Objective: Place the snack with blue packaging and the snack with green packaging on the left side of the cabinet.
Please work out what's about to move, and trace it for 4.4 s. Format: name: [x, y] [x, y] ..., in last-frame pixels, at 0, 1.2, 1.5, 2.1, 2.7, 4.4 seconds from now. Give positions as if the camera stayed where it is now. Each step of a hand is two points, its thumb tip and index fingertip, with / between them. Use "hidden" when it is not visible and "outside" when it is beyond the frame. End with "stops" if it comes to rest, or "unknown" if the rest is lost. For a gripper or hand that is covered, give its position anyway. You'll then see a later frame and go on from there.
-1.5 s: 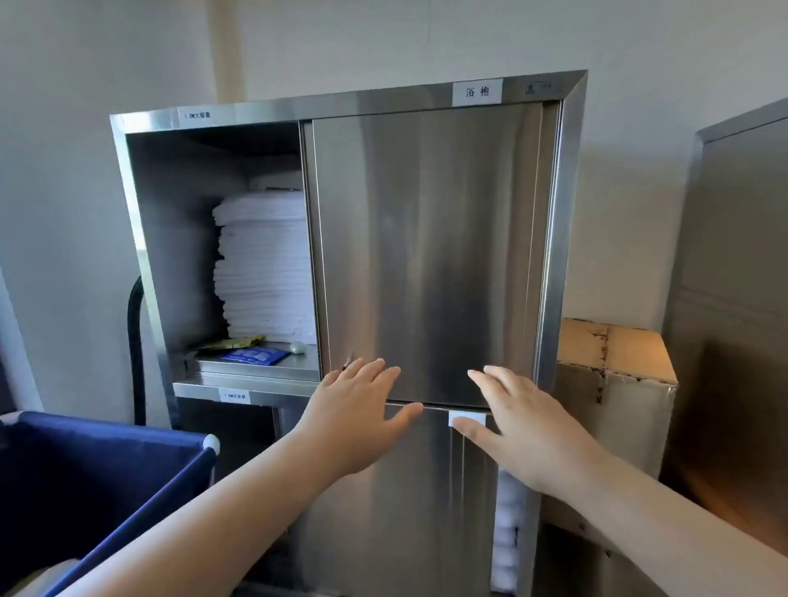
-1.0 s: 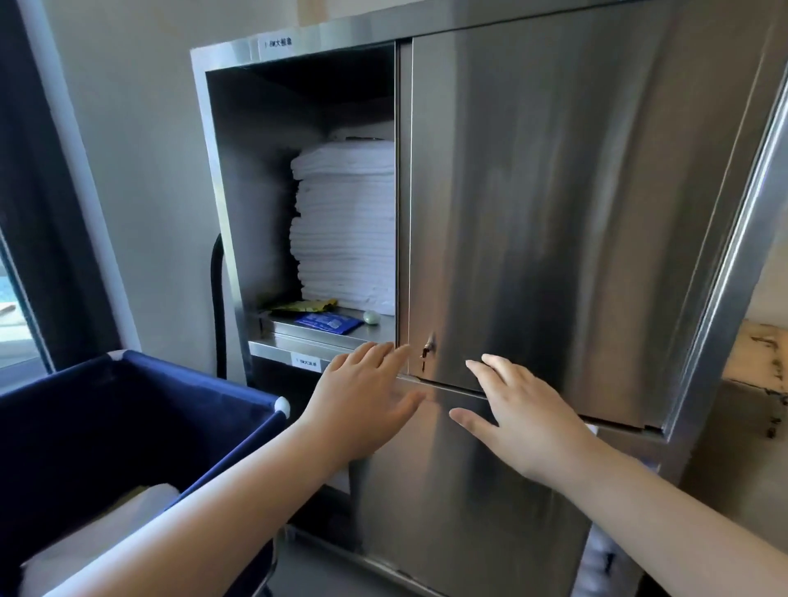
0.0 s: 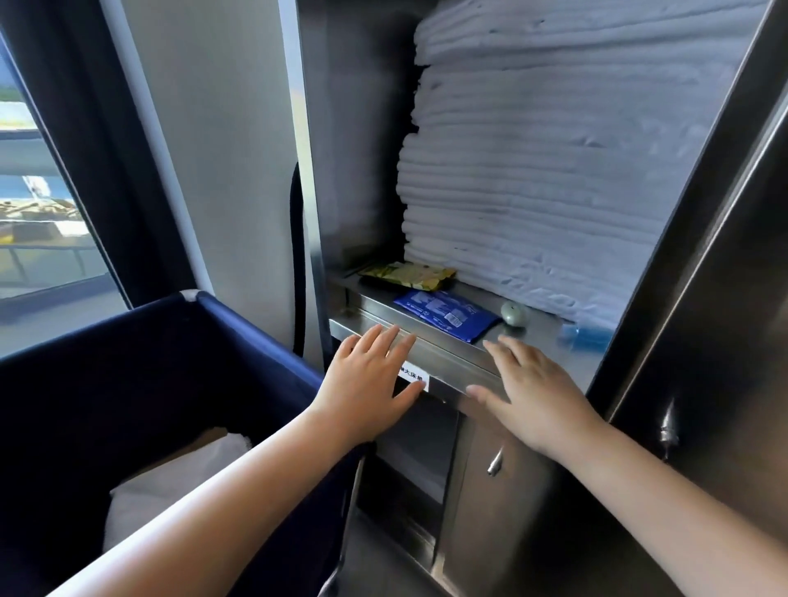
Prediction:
blue Deeyeo packet: [447, 314] [442, 308] [443, 308] [448, 314] [448, 318] [482, 244]
left hand: [425, 376]/[415, 324] [424, 331]/[427, 300] [425, 331]/[428, 300] [452, 346]/[459, 313] [450, 351]/[463, 326] [468, 261]/[486, 246]
right hand: [465, 380]/[484, 329] [451, 344]/[453, 317] [465, 351]/[463, 336] [488, 346]/[483, 339] [496, 349]/[485, 337] [449, 294]/[471, 265]

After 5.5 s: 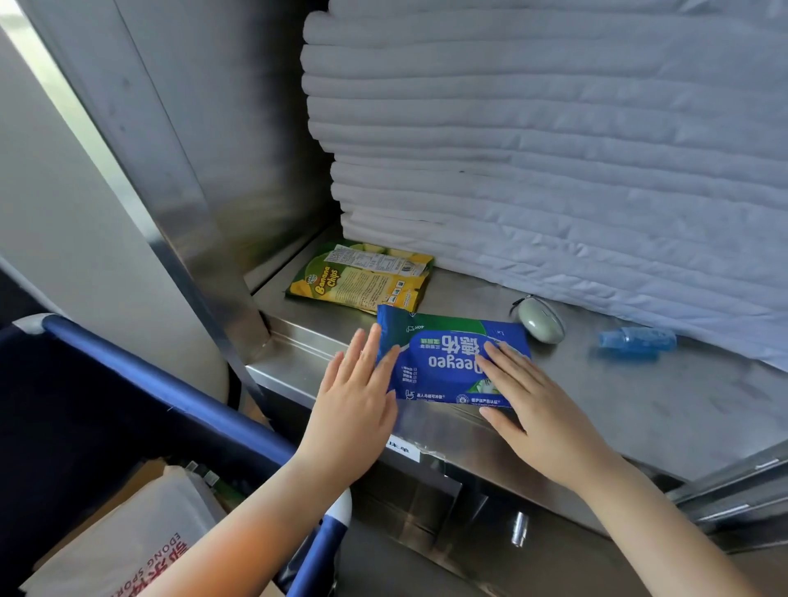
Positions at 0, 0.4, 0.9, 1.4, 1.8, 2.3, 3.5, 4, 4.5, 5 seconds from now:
blue Deeyeo packet: [452, 359] [450, 361] [463, 368] [455, 367] [453, 362] [431, 359] [412, 365] [410, 353] [359, 315] [366, 330]
green banana chips bag: [362, 277] [362, 277] [362, 277] [362, 277] [362, 277] [362, 277] [357, 282] [354, 270] [390, 275] [416, 296]
left hand: [399, 386]/[399, 338] [443, 409]/[451, 357] [457, 398]/[456, 355] [447, 377]/[440, 325] [456, 437]/[451, 352] [367, 382]/[404, 350] [414, 396]/[399, 339] [415, 398]/[393, 333] [370, 351]/[333, 298] [343, 324]/[351, 298]
right hand: [480, 409]/[476, 350] [491, 407]/[488, 357] [493, 410]/[491, 363] [484, 406]/[479, 356] [471, 391]/[475, 359] [431, 386]/[439, 333] [413, 315]/[411, 296] [418, 283]/[422, 287] [457, 297]/[462, 302] [477, 317]/[481, 316]

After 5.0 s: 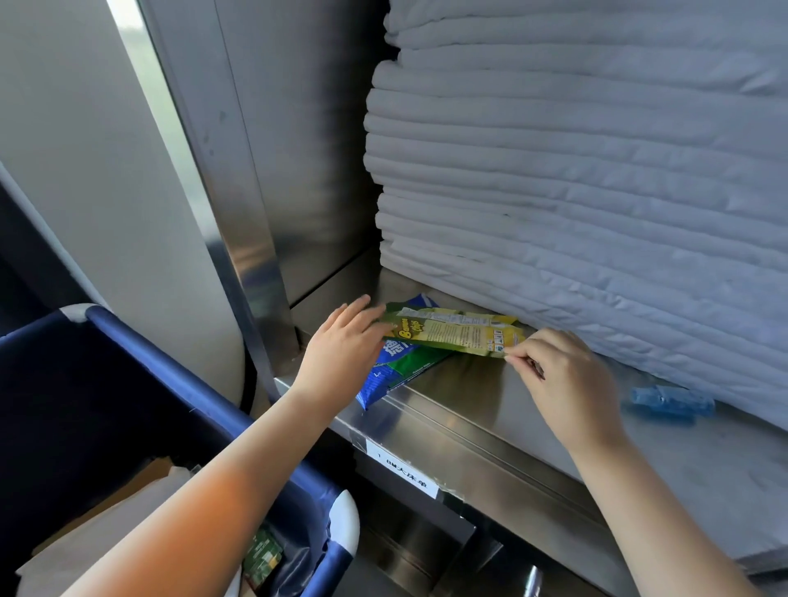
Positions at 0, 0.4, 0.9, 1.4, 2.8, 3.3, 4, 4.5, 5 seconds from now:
blue Deeyeo packet: [394, 357] [394, 357] [394, 357] [390, 337] [346, 305] [351, 299] [339, 289] [322, 284] [322, 284]
green banana chips bag: [453, 331] [485, 327] [472, 350] [476, 382] [464, 376] [464, 376] [464, 376] [474, 369] [469, 362]
left hand: [376, 349]/[387, 325] [408, 314]/[430, 289] [426, 334]/[439, 315] [406, 381]/[395, 339] [365, 334]/[349, 303] [366, 331]/[350, 299] [346, 323]/[327, 294] [426, 438]/[458, 406] [430, 403]/[454, 388]
right hand: [510, 358]/[515, 358] [554, 330]/[562, 304] [484, 350]/[493, 295] [463, 381]/[468, 342] [362, 292]/[353, 275] [380, 321]/[369, 291] [368, 319]/[364, 279] [500, 388]/[483, 351] [523, 395]/[488, 350]

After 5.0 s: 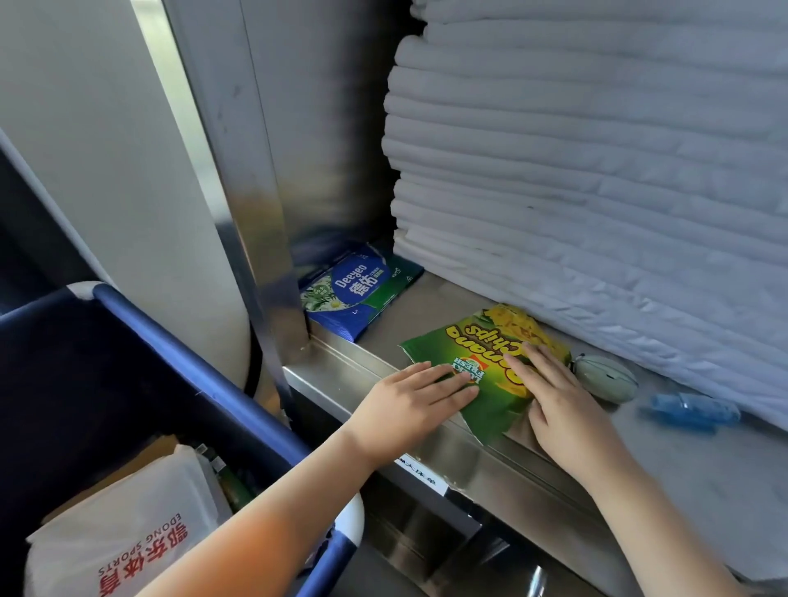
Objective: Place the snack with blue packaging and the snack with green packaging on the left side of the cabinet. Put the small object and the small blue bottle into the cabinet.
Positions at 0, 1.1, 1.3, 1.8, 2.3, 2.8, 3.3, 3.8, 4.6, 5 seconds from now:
green banana chips bag: [485, 361] [387, 281] [381, 276] [364, 273] [360, 275] [360, 278] [362, 277] [363, 288] stops
pale green earbud case with clip: [606, 378] [606, 378] [606, 378] [606, 378] [606, 378] [606, 378] [606, 378] [606, 378] [557, 358] [556, 361]
left hand: [443, 401]/[469, 387] [343, 323]/[367, 321] [337, 329]/[361, 318] [377, 329]/[367, 288] [392, 307]/[377, 265] [393, 308]/[377, 266] [391, 305]/[376, 265] [467, 346]/[467, 319] [462, 347]/[467, 319] [461, 347]/[467, 319]
right hand: [538, 396]/[505, 349] [449, 278]/[416, 267] [438, 276]/[408, 263] [417, 293]/[385, 270] [401, 281]/[392, 254] [397, 287]/[390, 258] [395, 293]/[395, 259] [560, 395]/[571, 357] [545, 373]/[553, 340] [543, 367]/[553, 335]

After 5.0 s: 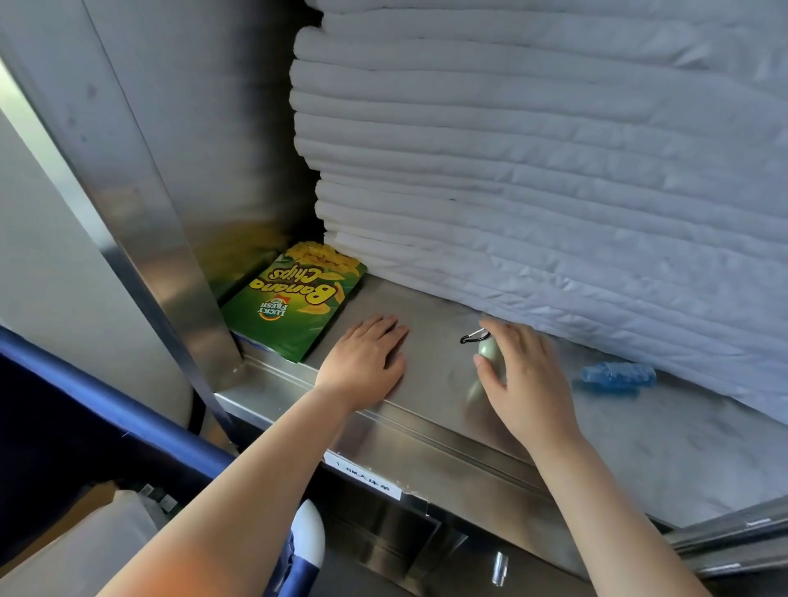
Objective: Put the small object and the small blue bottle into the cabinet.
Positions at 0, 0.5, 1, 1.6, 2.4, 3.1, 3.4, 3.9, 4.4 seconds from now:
pale green earbud case with clip: [492, 348] [505, 368] [478, 363] [475, 369] [436, 339] [377, 281] stops
small blue bottle: [618, 374] [618, 374] [618, 374] [618, 374] [618, 374] [618, 374] [618, 374] [634, 371] [537, 362]
left hand: [402, 346]/[407, 317] [404, 346]/[407, 316] [405, 347]/[407, 317] [469, 378]/[475, 346] [408, 356]/[399, 320] [379, 360]/[378, 343] [383, 360]/[375, 346] [401, 347]/[407, 344] [400, 344]/[409, 347]
right hand: [481, 357]/[487, 324] [497, 378]/[503, 347] [475, 380]/[497, 368] [509, 364]/[509, 361] [447, 359]/[456, 334] [385, 295]/[393, 280] [480, 344]/[476, 321] [582, 375]/[583, 346] [513, 383]/[506, 361]

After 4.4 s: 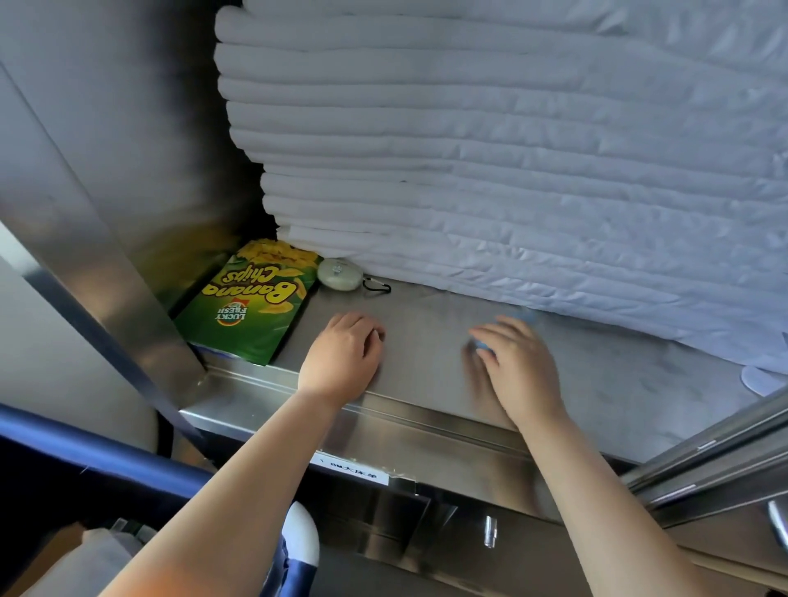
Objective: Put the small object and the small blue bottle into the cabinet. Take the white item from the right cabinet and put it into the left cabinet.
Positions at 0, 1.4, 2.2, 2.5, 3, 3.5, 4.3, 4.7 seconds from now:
small blue bottle: [502, 332] [449, 314] [415, 282] [410, 275] stops
left hand: [370, 332]/[379, 335] [373, 332]/[381, 331] [372, 333]/[381, 332] [372, 332]/[380, 332] [372, 332]/[381, 332] [396, 346]/[393, 313] [454, 489]/[440, 430] outside
right hand: [483, 355]/[474, 335] [448, 319]/[459, 298] [411, 304]/[418, 288] [406, 296]/[410, 283] [403, 297]/[409, 290] [429, 360]/[437, 324] [509, 522]/[522, 456] outside

